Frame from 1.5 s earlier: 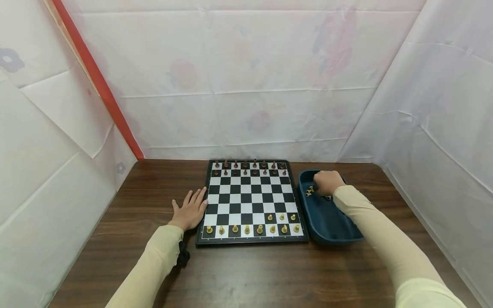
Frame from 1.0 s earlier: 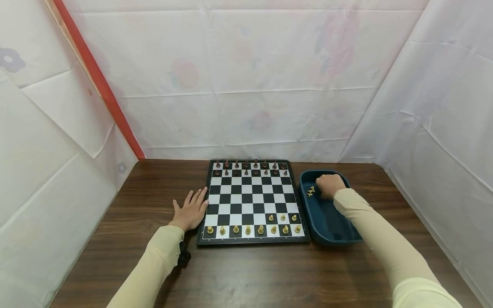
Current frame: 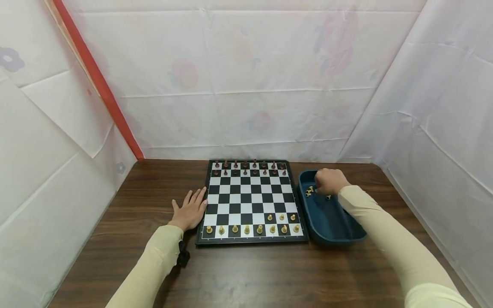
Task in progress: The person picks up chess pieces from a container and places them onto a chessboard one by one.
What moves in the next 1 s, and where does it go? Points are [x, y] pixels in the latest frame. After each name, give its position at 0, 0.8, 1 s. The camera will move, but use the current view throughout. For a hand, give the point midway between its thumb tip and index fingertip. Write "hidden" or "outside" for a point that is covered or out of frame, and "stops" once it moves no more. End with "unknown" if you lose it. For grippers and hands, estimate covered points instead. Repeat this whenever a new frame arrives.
gold chess pawn: [317, 190] [295, 189] hidden
right hand: [313, 191] [292, 189] unknown

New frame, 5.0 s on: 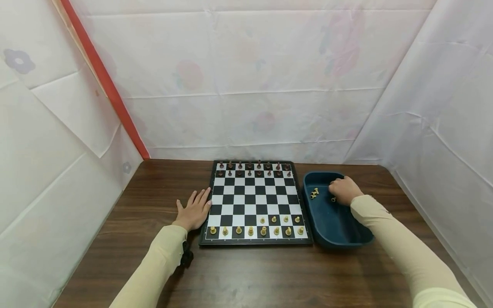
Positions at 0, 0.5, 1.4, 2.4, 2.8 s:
gold chess pawn: [334, 199] [332, 200] [327, 195] [305, 187] [292, 189]
right hand: [329, 196] [330, 198] [322, 195] [300, 187] [285, 190]

